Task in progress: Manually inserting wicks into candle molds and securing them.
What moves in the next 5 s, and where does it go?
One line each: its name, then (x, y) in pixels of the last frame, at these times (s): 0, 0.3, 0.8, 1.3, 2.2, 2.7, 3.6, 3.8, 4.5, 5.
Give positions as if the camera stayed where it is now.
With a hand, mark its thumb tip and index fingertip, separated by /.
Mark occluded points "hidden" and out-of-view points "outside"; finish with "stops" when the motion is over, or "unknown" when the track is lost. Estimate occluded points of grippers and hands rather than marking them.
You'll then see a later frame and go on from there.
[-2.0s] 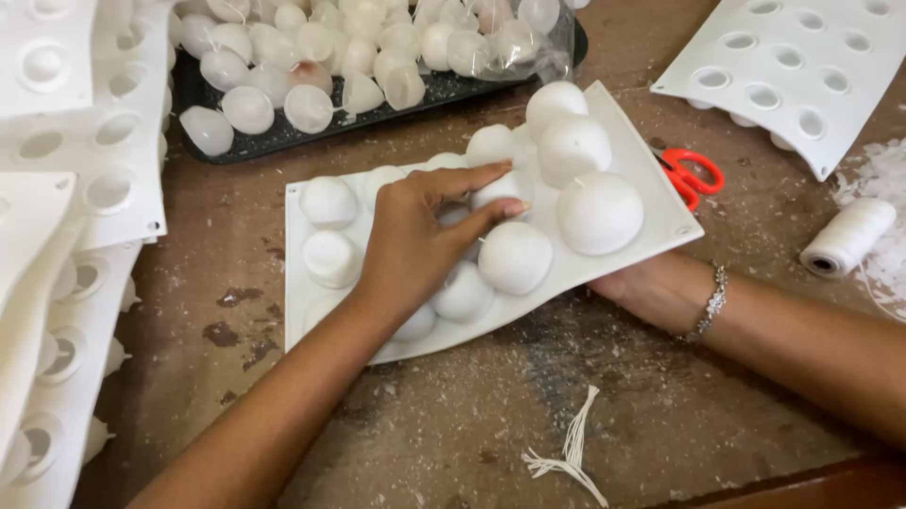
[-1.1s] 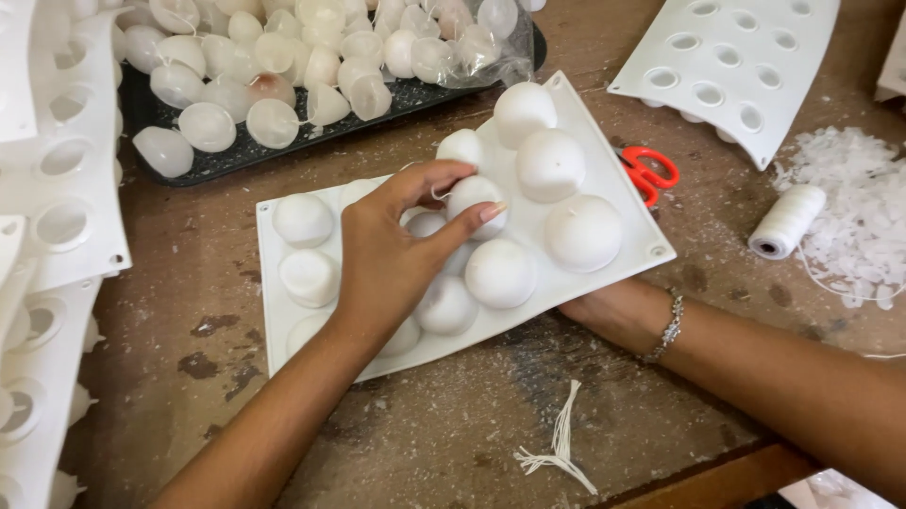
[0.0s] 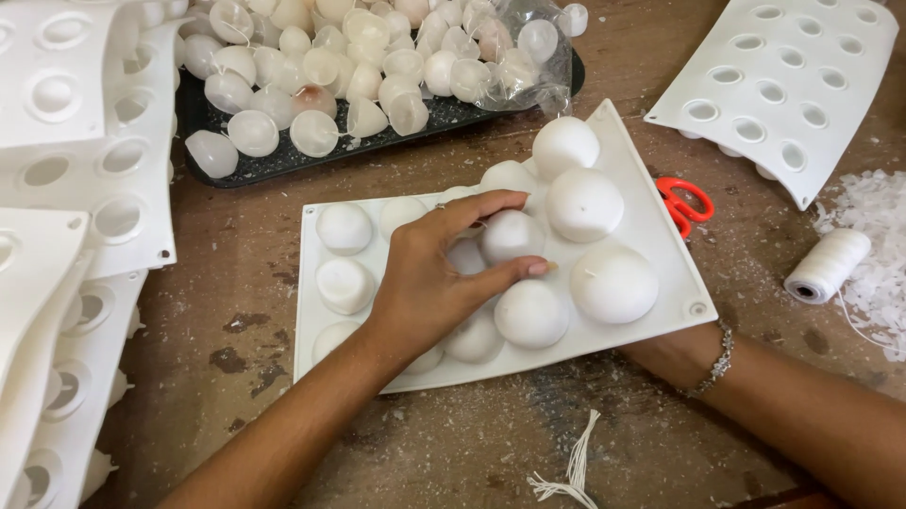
white silicone dome mold: (498, 263) (491, 276) (431, 217) (439, 209) (467, 220) (477, 229) (486, 229) (483, 229) stops
left hand: (541, 270)/(526, 202) (632, 386)/(578, 188) (418, 160)/(458, 190) (405, 156)/(440, 173) (536, 244)/(521, 203) (465, 189)/(453, 154) (489, 220)/(447, 144) (489, 223)/(470, 167) (485, 215)/(470, 170) (487, 212)/(470, 170)
right hand: (613, 209)/(576, 184) (559, 217)/(536, 197) (557, 206)/(551, 183) (518, 221)/(514, 201) (523, 191)/(518, 169) (534, 217)/(535, 200) (545, 246)/(543, 229) (549, 250)/(547, 234) (554, 260)/(552, 246) (548, 245)/(540, 222)

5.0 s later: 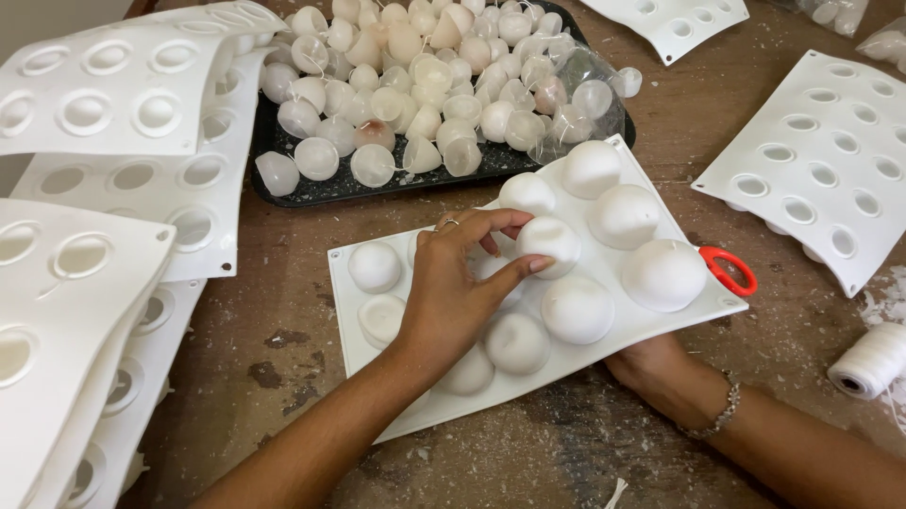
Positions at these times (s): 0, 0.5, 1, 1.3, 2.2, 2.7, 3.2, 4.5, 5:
white silicone dome mold: (527, 280) (528, 274) (499, 277) (501, 277) (500, 299) stops
bundle of cut white wicks: (614, 496) (614, 496) (614, 496) (614, 496) (614, 496) outside outside outside outside
left hand: (549, 269)/(535, 225) (549, 264)/(532, 220) (581, 335)/(592, 251) (581, 347)/(605, 265) (606, 307)/(650, 294) (587, 320)/(598, 371) (597, 340)/(588, 393) (637, 448)/(586, 386) (620, 386)/(604, 392)
right hand: (592, 299)/(584, 274) (599, 275)/(581, 256) (618, 333)/(611, 319) (637, 365)/(638, 350) (644, 351)/(651, 315) outside (600, 494)/(594, 477) (650, 388)/(620, 343) (633, 404)/(605, 346)

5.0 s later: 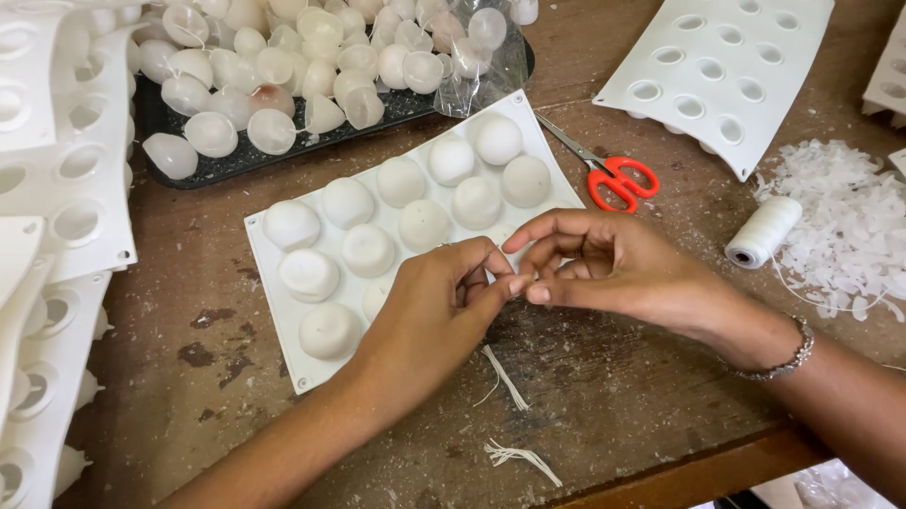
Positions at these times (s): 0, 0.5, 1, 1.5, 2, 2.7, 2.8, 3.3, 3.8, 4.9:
single white wick string: (524, 280) (507, 272) (517, 253) (513, 270) (517, 272) (518, 275) (518, 274) (547, 265) (552, 286) (545, 267)
left hand: (515, 286)/(505, 295) (513, 274)/(500, 285) (501, 268)/(513, 290) (516, 280)/(532, 304) (522, 283)/(522, 310) (526, 285)/(531, 315) (526, 287)/(525, 320) (535, 303)/(528, 334) (530, 312)/(546, 338) (537, 281)/(534, 292)
right hand: (533, 302)/(510, 258) (527, 291)/(514, 260) (548, 251)/(534, 238) (533, 274)/(522, 262) (536, 277)/(524, 265) (537, 278)/(523, 265) (537, 277)/(520, 264) (533, 301)/(527, 282) (549, 305)/(569, 299) (563, 275)/(565, 254)

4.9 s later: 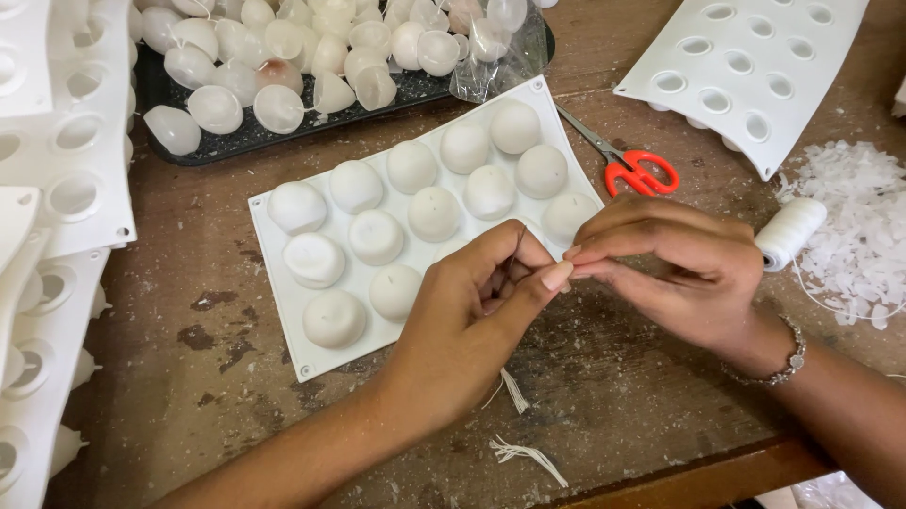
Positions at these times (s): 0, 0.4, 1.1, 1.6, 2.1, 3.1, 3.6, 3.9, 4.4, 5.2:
single white wick string: (569, 263) (564, 258) (549, 263) (553, 266) (548, 265) (556, 279) (558, 289) (567, 277) (578, 274) (575, 276)
thin metal needle: hidden hidden (495, 235) hidden hidden hidden hidden hidden hidden (527, 359)
left hand: (562, 278)/(557, 289) (554, 270)/(551, 286) (539, 275)/(545, 275) (538, 286)/(548, 271) (551, 279)/(565, 311) (564, 295)/(555, 330) (571, 306)/(574, 333) (576, 300)/(596, 306) (564, 289)/(588, 300) (569, 319)/(568, 346)
right hand: (586, 272)/(588, 250) (577, 285)/(577, 242) (565, 278)/(560, 250) (574, 260)/(574, 247) (573, 264)/(561, 254) (574, 279)/(559, 265) (571, 287)/(560, 276) (583, 272)/(575, 267) (594, 274)/(585, 258) (618, 282)/(592, 305)

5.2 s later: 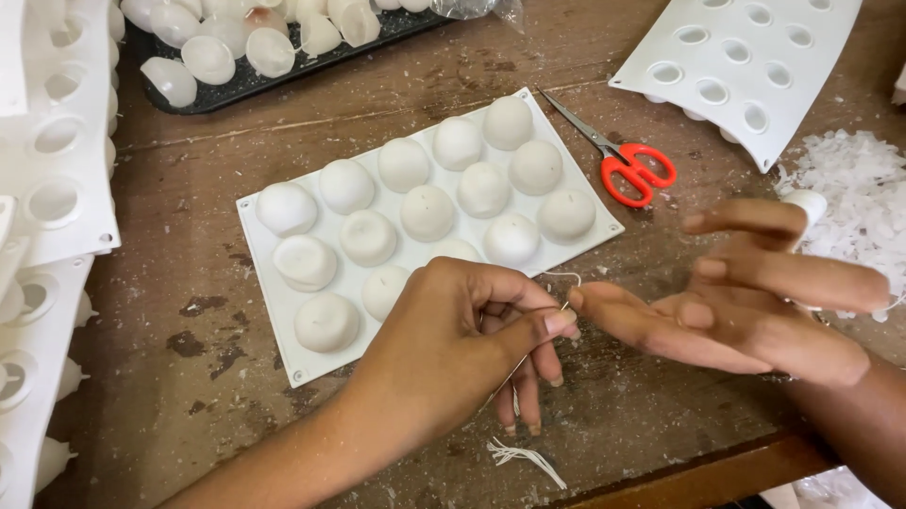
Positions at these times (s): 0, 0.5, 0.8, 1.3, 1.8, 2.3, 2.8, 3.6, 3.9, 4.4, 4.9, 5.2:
single white wick string: (569, 277) (572, 271) (579, 272) (566, 283) (567, 285) (549, 282) (563, 265) (530, 287) (527, 290) (549, 280) (571, 268) (569, 266)
thin metal needle: (521, 363) (570, 296) (572, 288) (515, 243) (520, 270) (507, 263) (498, 261) (517, 279) (517, 289) (539, 278) (551, 279) (553, 276)
left hand: (563, 322)/(563, 349) (572, 312)/(575, 334) (571, 308)/(576, 326) (562, 303)/(547, 274) (567, 312)/(553, 320) (561, 301)/(551, 308) (557, 304)/(545, 304) (517, 303)/(506, 296) (521, 302)/(506, 300) (547, 324)/(546, 311) (567, 297)/(587, 326) (567, 297)/(584, 333)
right hand: (614, 281)/(587, 306) (620, 287)/(664, 315) (604, 284)/(618, 281) (576, 266)/(579, 238) (606, 239)/(601, 195) (570, 280)/(552, 274) (601, 233)/(589, 214) (544, 301)/(539, 285) (543, 303)/(532, 287) (568, 282)/(554, 267) (591, 271)/(573, 266) (585, 268)/(574, 264)

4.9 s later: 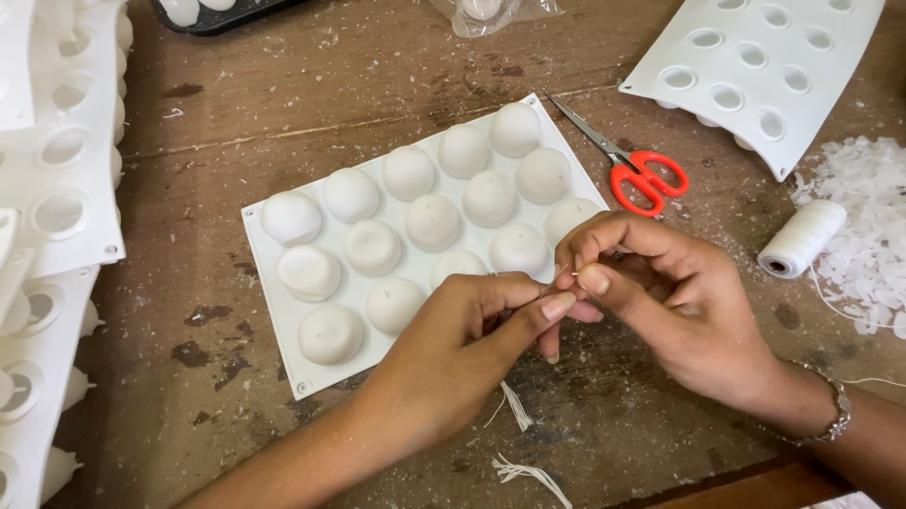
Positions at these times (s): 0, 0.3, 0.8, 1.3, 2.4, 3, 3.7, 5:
single white wick string: (573, 276) (572, 273) (569, 270) (570, 269) (569, 269) (566, 271) (581, 287) (593, 329)
thin metal needle: (552, 287) (554, 284) (554, 284) (554, 284) (553, 284) (551, 285) (566, 295) (573, 335)
left hand: (568, 307)/(590, 336) (569, 307)/(587, 343) (568, 306)/(595, 329) (569, 309)/(594, 331) (569, 308)/(596, 328) (565, 308)/(592, 333) (563, 322)/(564, 335) (521, 391)/(545, 304)
right hand: (594, 280)/(575, 273) (589, 276)/(577, 271) (589, 272)/(574, 270) (588, 274)/(573, 268) (586, 272)/(574, 271) (586, 277)/(570, 265) (592, 288)/(589, 274) (636, 345)/(638, 351)

